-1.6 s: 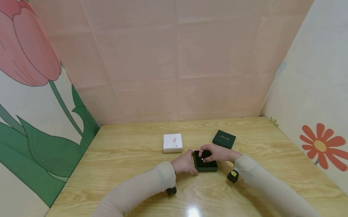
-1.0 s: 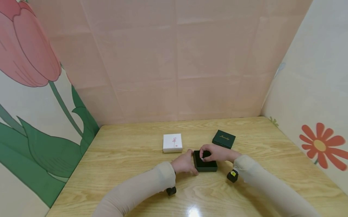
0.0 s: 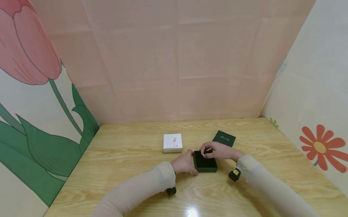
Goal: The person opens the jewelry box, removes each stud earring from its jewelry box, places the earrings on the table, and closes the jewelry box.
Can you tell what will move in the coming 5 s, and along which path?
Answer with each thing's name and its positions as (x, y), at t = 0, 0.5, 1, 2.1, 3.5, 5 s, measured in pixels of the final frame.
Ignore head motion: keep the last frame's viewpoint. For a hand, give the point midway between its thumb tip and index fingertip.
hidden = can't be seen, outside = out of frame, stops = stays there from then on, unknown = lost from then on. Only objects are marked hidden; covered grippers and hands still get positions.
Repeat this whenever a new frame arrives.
small pearl stud earring: (203, 156) (210, 145) (216, 144) (215, 154) (216, 156) (215, 157)
right hand: (209, 156) (217, 145) (223, 145) (221, 154) (223, 156) (222, 151)

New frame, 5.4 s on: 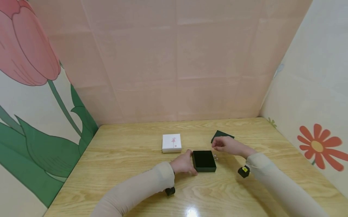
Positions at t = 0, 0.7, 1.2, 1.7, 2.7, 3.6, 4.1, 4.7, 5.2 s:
dark green jewelry box base: (204, 161) (203, 158) (197, 139) (194, 138) (194, 139) (194, 141) (194, 142) (194, 145) (194, 145)
dark green box lid with gold lettering: (223, 139) (223, 139) (223, 139) (223, 139) (221, 140) (212, 123) (196, 128) (195, 135) (194, 136)
left hand: (202, 164) (202, 160) (195, 142) (192, 140) stops
right hand: (220, 148) (222, 148) (222, 148) (222, 144) (229, 140) (219, 122) (203, 127) (201, 134) (201, 135)

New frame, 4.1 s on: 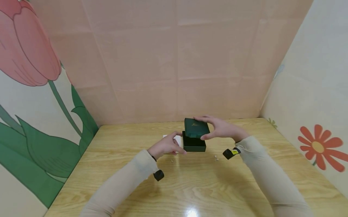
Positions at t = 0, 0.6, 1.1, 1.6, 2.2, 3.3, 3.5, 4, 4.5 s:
dark green box lid with gold lettering: (197, 128) (195, 135) (195, 137) (194, 138) (194, 138) (201, 134) (200, 137) (200, 140) (199, 141)
left hand: (191, 143) (191, 143) (192, 143) (192, 143) (192, 142) (198, 137) (199, 140) (204, 143) (205, 143)
right hand: (204, 127) (201, 134) (201, 136) (201, 136) (201, 136) (207, 134) (207, 136) (207, 139) (206, 140)

